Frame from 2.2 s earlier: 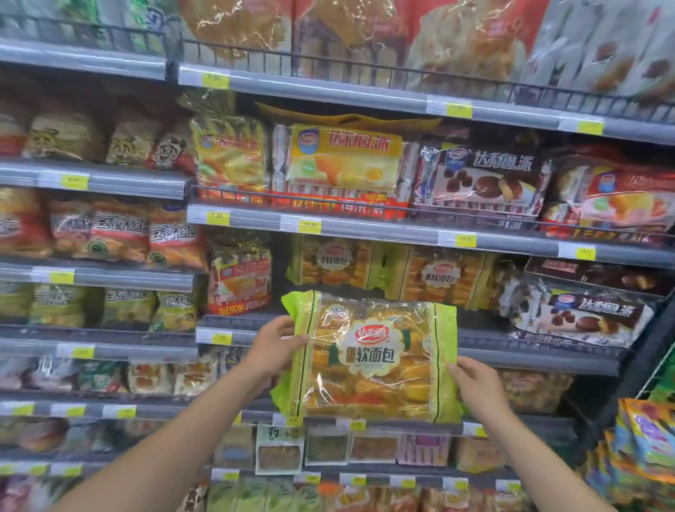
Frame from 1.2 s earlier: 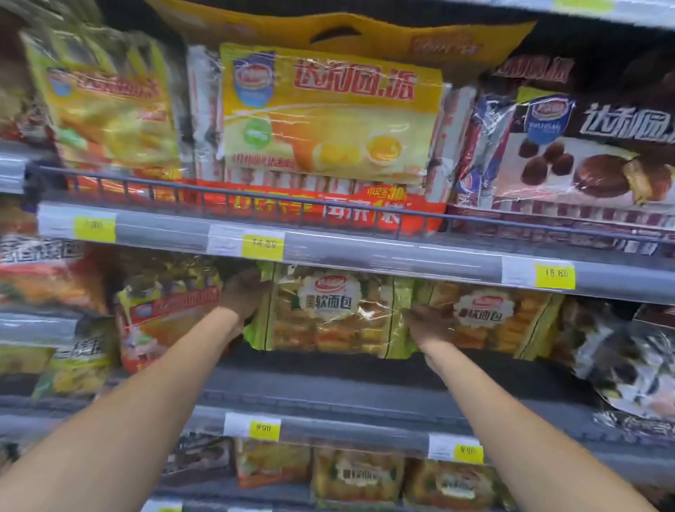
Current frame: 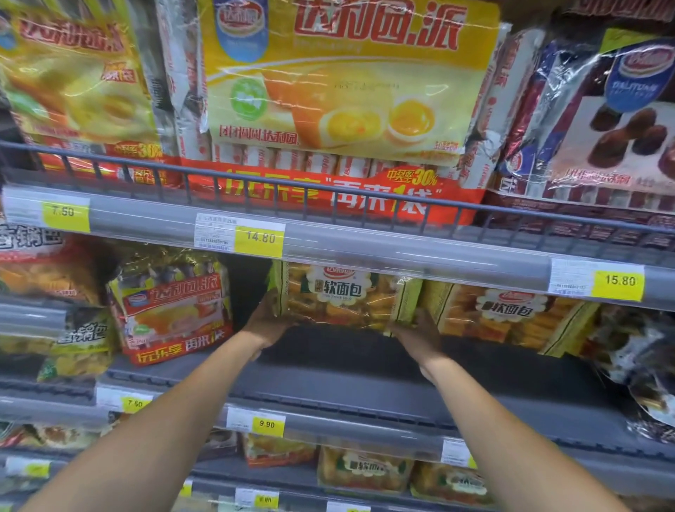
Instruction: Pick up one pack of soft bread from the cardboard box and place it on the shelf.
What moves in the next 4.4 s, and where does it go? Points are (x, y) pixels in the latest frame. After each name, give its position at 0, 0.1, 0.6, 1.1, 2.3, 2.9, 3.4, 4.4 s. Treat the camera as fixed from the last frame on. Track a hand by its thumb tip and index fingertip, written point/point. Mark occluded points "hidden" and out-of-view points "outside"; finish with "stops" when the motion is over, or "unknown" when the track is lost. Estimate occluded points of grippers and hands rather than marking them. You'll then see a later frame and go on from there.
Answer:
left hand: (304, 318)/(294, 291) (301, 320)/(291, 294) (281, 364)/(267, 335) outside/(319, 477) outside outside outside outside
right hand: (392, 324)/(407, 311) (389, 321)/(410, 308) (391, 364)/(429, 340) outside outside outside outside outside

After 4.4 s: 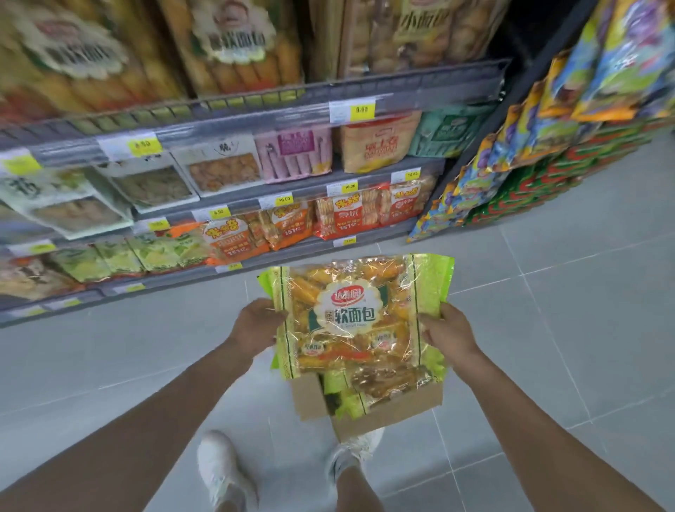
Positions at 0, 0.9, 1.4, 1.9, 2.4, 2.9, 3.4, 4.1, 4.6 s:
green-edged soft bread pack: (355, 314) outside outside outside outside outside outside outside outside

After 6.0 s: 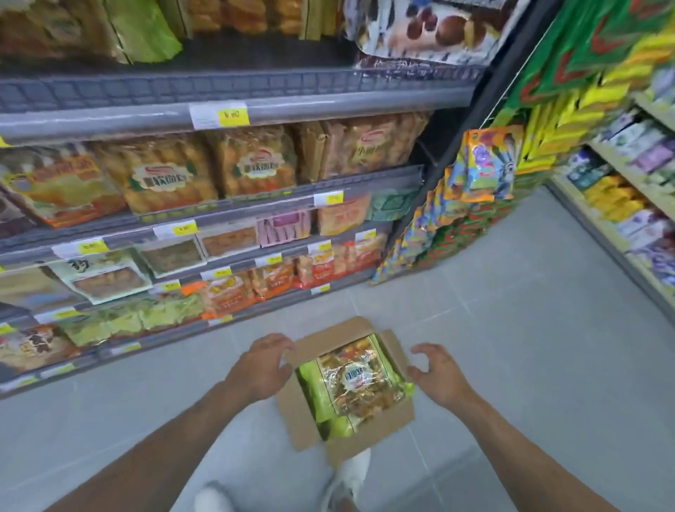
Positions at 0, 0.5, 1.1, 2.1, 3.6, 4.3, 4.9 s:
green-edged soft bread pack: (369, 408) (369, 408) (371, 407) (375, 400) (106, 238) outside outside
left hand: (287, 364)/(294, 347) (340, 423)/(340, 405) (351, 434)/(345, 409) (347, 424)/(353, 404) outside outside outside
right hand: (408, 370)/(412, 352) (425, 399)/(411, 380) (402, 399)/(387, 383) (414, 391)/(399, 385) (232, 141)/(256, 89) (90, 141)/(44, 62) (238, 197)/(340, 93)

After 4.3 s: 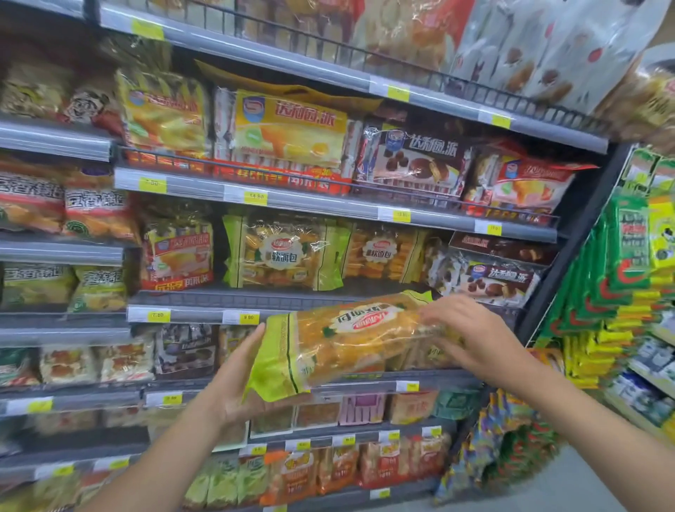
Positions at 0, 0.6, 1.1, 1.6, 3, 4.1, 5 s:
green-edged soft bread pack: (343, 340) (352, 331) (346, 285) (331, 345) (275, 292) (263, 289) (271, 278)
left hand: (275, 325)/(306, 344) (288, 334)/(282, 330) (320, 353)/(324, 341) (265, 328)/(243, 269) (247, 239)/(230, 241) (244, 238)/(221, 243) (241, 253)/(205, 253)
right hand: (426, 340)/(419, 321) (435, 363)/(476, 330) (395, 293)/(412, 276) (354, 326)/(337, 291) (325, 279)/(334, 266) (312, 272)/(324, 259) (316, 276)/(335, 262)

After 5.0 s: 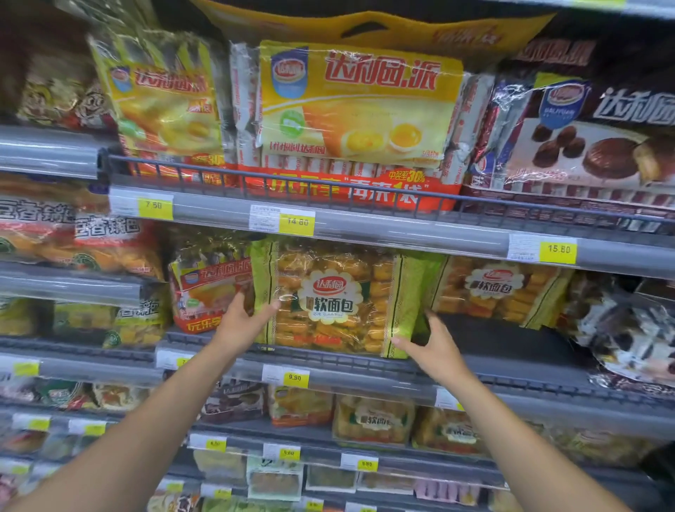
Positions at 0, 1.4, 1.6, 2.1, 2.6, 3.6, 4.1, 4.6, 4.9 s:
green-edged soft bread pack: (337, 299) (324, 271) stops
left hand: (281, 297)/(241, 288) outside outside outside outside outside outside outside outside
right hand: (390, 335)/(422, 307) outside outside outside outside outside outside outside outside

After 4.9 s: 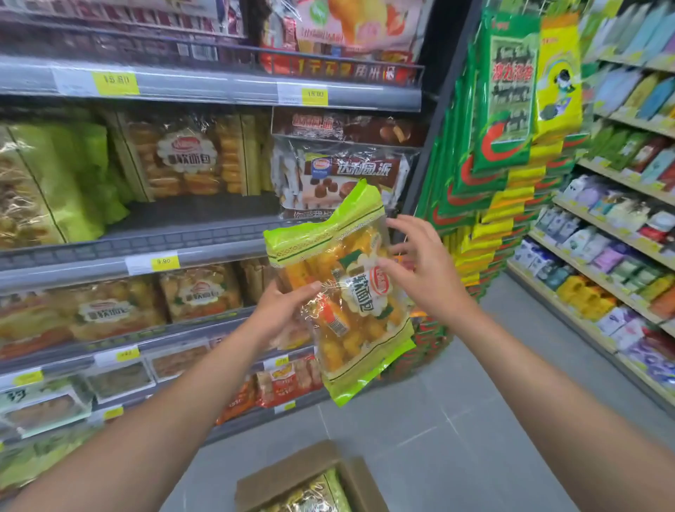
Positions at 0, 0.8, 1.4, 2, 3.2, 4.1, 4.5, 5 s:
green-edged soft bread pack: (343, 292) (261, 237) (214, 188) (209, 178) (198, 187) (198, 187) hidden hidden
left hand: (325, 283)/(308, 272) (152, 252)/(182, 254) (127, 197)/(116, 187) (143, 178)/(131, 178) (153, 205)/(119, 188) (299, 431)/(292, 402) (290, 488)/(283, 465) (282, 500)/(272, 503)
right hand: (376, 261)/(386, 223) (311, 243)/(327, 235) (240, 172)/(281, 163) (230, 170)/(260, 169) (238, 205)/(269, 186) (362, 415)/(377, 396) (344, 484)/(358, 468) (334, 498)/(337, 492)

